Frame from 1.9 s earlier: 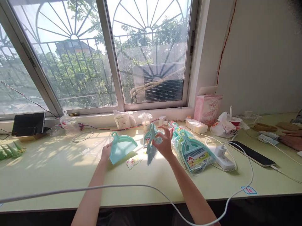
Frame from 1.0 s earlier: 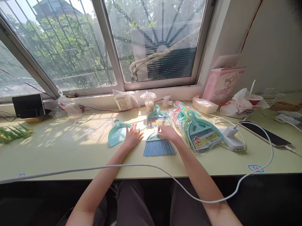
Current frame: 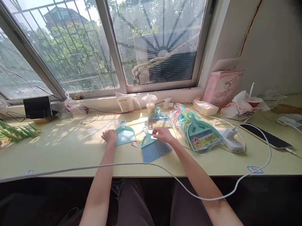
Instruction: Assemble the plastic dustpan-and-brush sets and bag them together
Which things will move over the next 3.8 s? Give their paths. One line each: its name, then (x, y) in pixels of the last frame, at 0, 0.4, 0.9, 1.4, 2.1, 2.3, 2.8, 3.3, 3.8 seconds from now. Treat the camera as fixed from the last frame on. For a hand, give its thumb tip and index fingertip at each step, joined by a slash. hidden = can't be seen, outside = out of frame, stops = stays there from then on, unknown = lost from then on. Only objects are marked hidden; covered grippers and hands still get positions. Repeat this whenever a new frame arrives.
mint green dustpan: (124, 135) (133, 124) (145, 131) (146, 132) (122, 123) (126, 125) (130, 126) (133, 127) (136, 128)
mint hand brush with blue bristles: (153, 146) (144, 137) (146, 134) (146, 135) (124, 124) (128, 125) (132, 127) (134, 128) (137, 130)
yellow printed label card: (138, 142) hidden hidden hidden (137, 146) (141, 154) (147, 151) (147, 151) (148, 131)
left hand: (116, 132)/(116, 132) (128, 121)/(128, 118) (143, 129)/(143, 124) (143, 128)/(142, 131) (121, 126)/(119, 124) (125, 126)/(123, 124) (128, 126)/(126, 125) (131, 126)/(128, 125) (135, 128)/(132, 124)
right hand: (153, 136)/(152, 136) (147, 127)/(146, 127) (150, 124)/(150, 118) (148, 126)/(147, 125) (138, 147)/(137, 148) (138, 152)/(135, 147) (148, 152)/(138, 143) (148, 155)/(142, 147) (148, 128)/(147, 131)

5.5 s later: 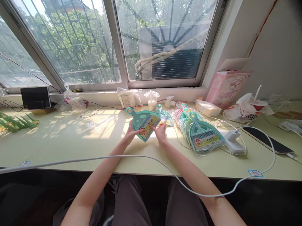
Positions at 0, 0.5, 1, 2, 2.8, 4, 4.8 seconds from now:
mint green dustpan: (143, 122) (145, 124) (143, 128) (144, 131) (145, 124) (154, 117) (153, 118)
mint hand brush with blue bristles: (144, 122) (146, 124) (144, 128) (145, 130) (146, 124) (154, 117) (154, 118)
yellow printed label card: (149, 127) (149, 127) (148, 129) (149, 130) (146, 128) (158, 122) (156, 123)
clear plastic bag: (97, 126) (97, 126) (114, 124) (120, 121) (132, 118) hidden (145, 115)
left hand: (144, 131)/(138, 120) (138, 124)/(138, 119) (126, 128)/(129, 128) (123, 126)/(125, 125) (136, 125)/(138, 125) unknown
right hand: (150, 125)/(153, 124) (149, 125)/(151, 125) (148, 128)/(149, 127) (150, 130)/(150, 129) (148, 125)/(150, 126) (158, 121)/(159, 121) (157, 124)/(159, 123)

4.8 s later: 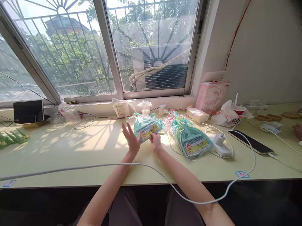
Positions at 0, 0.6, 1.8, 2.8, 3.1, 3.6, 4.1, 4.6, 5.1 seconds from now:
mint green dustpan: (147, 126) (148, 125) (147, 125) (138, 128) (141, 127) (136, 129) (132, 131) (131, 133) (134, 131)
mint hand brush with blue bristles: (147, 126) (149, 125) (148, 125) (139, 127) (142, 126) (137, 127) (134, 129) (132, 130) (136, 129)
yellow printed label card: (149, 131) (150, 132) (151, 130) (147, 128) (149, 129) (146, 130) stops
clear plastic bag: (137, 124) (140, 124) (141, 125) (138, 125) (139, 125) (135, 126) (132, 128) (131, 129) (134, 129)
left hand: (139, 132)/(132, 123) (141, 134)/(143, 133) (148, 137)/(148, 131) (150, 131)/(151, 126) (148, 133)/(150, 125) (146, 130)/(145, 125) (141, 128)/(142, 128) (138, 128)/(140, 127) (139, 128)/(138, 122)
right hand: (150, 132)/(152, 131) (151, 132)/(153, 131) (151, 132)/(152, 131) (145, 134)/(144, 133) (146, 133)/(147, 131) (143, 135)/(143, 133) (139, 136)/(140, 135) (138, 137)/(139, 135) (140, 135)/(141, 133)

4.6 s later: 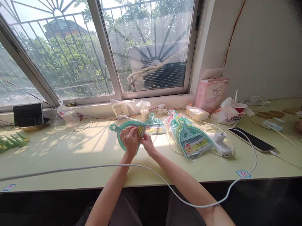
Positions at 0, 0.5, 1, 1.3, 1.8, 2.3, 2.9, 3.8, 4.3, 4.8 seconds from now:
mint green dustpan: (128, 134) (132, 132) (134, 130) (144, 126) (150, 121) (144, 125) (145, 127) (133, 128) (135, 131) (139, 132)
mint hand brush with blue bristles: (130, 131) (134, 130) (135, 128) (145, 125) (150, 121) (145, 124) (146, 126) (134, 128) (136, 131) (139, 132)
yellow printed label card: (141, 132) (142, 131) (146, 129) (148, 131) (152, 127) (148, 130) (150, 132) (134, 133) (136, 136) (140, 137)
clear plastic bag: (128, 130) (132, 130) (134, 130) (144, 126) (150, 122) (144, 126) (146, 128) (133, 131) (136, 133) (139, 134)
left hand: (136, 129)/(138, 128) (137, 129)/(136, 123) (146, 132)/(146, 127) (130, 125)/(126, 125) (147, 132)/(149, 129) (146, 134)/(145, 130) (147, 134)/(145, 133) (129, 136)/(129, 134) (132, 139)/(133, 136) (137, 140)/(137, 139)
right hand: (136, 138)/(137, 136) (138, 136)/(139, 134) (141, 135)/(142, 133) (148, 129)/(150, 128) (154, 127)/(155, 125) (150, 128)/(151, 126) (150, 129)/(152, 128) (151, 130)/(146, 123) (145, 132)/(145, 132) (147, 131)/(146, 132)

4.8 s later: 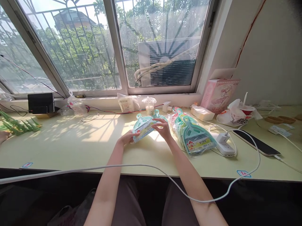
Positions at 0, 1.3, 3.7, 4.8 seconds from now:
mint green dustpan: (144, 126) (148, 120) (113, 125) (113, 125)
mint hand brush with blue bristles: (144, 126) (148, 120) (114, 125) (114, 125)
yellow printed label card: (144, 131) (149, 126) hidden hidden
clear plastic bag: (144, 128) (148, 121) (113, 126) (113, 126)
mint dustpan-and-brush set: hidden hidden (152, 124) (144, 124)
yellow printed label card: hidden hidden (151, 132) (141, 132)
left hand: (141, 134)/(141, 132) (143, 131)/(142, 120) (142, 123)/(142, 125) (138, 125)/(140, 123)
right hand: (152, 125)/(151, 126) (157, 124)/(157, 123) (163, 128)/(164, 123) (145, 135)/(141, 134)

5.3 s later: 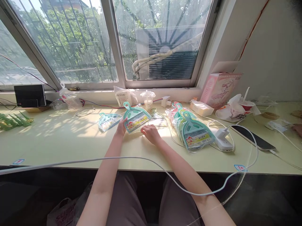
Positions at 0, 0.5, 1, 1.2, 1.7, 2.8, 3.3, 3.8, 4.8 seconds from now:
mint dustpan-and-brush set: (135, 117) (138, 116) (142, 118) (142, 119) (142, 120) (149, 116) (148, 116) (139, 116) (127, 113)
yellow printed label card: (137, 123) (141, 122) (145, 125) (145, 126) (144, 127) (151, 122) (150, 123) (144, 124) (141, 141)
left hand: (129, 117)/(130, 115) (130, 117)/(132, 114) (131, 117)/(135, 114) (129, 115)/(135, 114) (127, 115)/(131, 114) (103, 120)/(102, 116) (113, 114)/(103, 109) (131, 115)/(132, 114) (120, 115)/(120, 113)
right hand: (142, 131)/(142, 132) (146, 123)/(148, 124) (147, 123)/(149, 124) (148, 124)/(150, 125) (149, 124)/(150, 124) (153, 119)/(155, 121) (152, 118)/(155, 122) (147, 122)/(149, 124) (142, 138)/(142, 129)

